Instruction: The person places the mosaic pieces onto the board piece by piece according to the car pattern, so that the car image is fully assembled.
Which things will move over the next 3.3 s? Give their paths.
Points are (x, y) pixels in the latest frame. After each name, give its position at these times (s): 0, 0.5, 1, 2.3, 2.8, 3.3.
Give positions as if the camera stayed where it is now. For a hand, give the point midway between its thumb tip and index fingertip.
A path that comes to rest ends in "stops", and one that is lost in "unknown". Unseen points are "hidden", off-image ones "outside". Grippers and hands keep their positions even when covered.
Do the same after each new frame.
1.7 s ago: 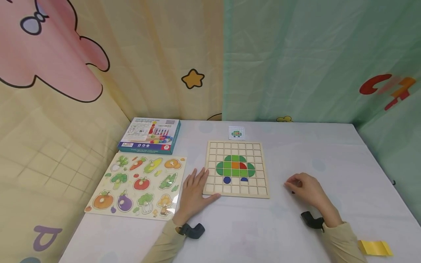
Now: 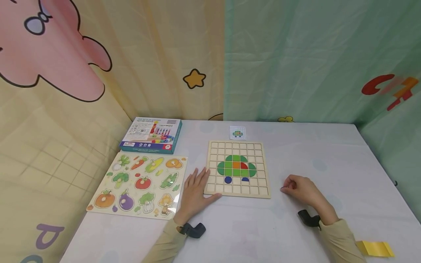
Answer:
blue semicircle mosaic piece: (284, 187) (281, 185) (265, 179) (245, 182) (245, 182) hidden
right hand: (284, 191) (280, 188) (263, 182) (246, 184) (245, 183) unknown

